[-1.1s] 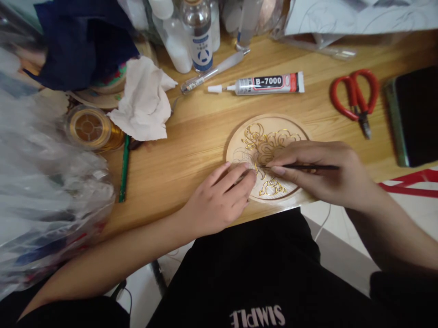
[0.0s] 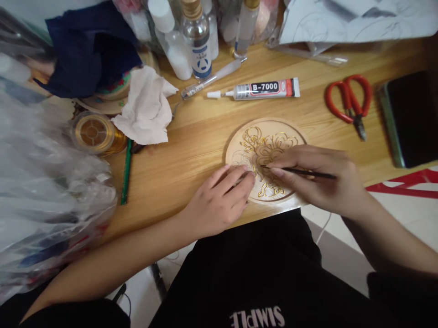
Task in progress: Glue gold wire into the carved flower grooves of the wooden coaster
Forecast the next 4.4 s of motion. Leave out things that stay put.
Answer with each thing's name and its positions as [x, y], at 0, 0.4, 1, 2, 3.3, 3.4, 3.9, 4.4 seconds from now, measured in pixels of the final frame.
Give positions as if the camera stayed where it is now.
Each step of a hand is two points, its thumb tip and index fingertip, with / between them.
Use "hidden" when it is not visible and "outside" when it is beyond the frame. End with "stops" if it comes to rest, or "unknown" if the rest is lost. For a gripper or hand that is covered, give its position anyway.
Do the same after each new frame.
black tweezers: [298, 171] [299, 177] [300, 176] [296, 172] [359, 148] [369, 151] [356, 186] [344, 164]
right hand: [273, 175]/[272, 175] [274, 182]/[273, 183] [277, 181]/[272, 182] [279, 180]/[267, 182] [316, 150]/[322, 136] [324, 149]/[332, 139] [318, 186]/[321, 177] [314, 160]/[317, 155]

